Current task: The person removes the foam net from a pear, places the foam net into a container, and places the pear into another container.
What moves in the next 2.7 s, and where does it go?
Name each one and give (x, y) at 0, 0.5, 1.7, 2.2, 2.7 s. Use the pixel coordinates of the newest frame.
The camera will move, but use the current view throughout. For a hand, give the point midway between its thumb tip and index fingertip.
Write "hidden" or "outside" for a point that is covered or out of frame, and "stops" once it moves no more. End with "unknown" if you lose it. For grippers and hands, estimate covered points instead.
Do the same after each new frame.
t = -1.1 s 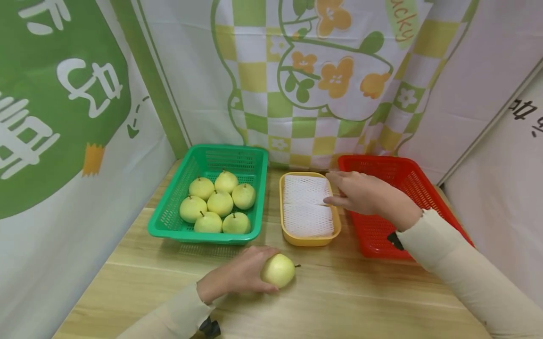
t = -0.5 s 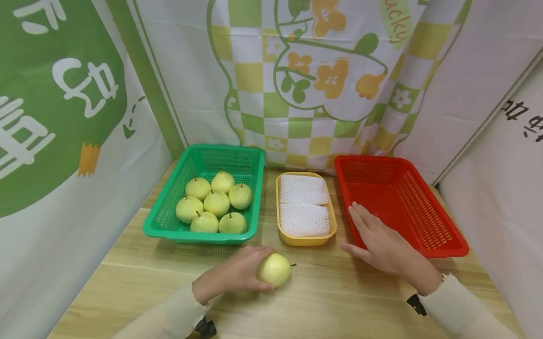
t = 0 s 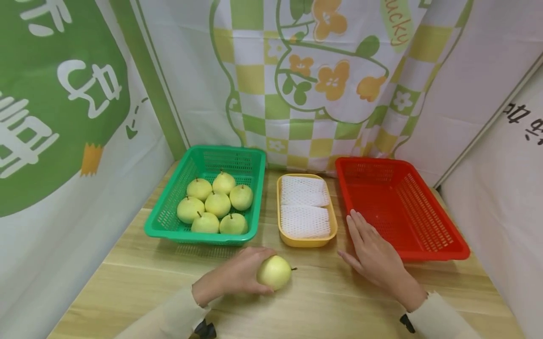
yellow-green pear: (275, 272) (263, 215) (245, 173) stops
left hand: (269, 270) (259, 215) (242, 174) stops

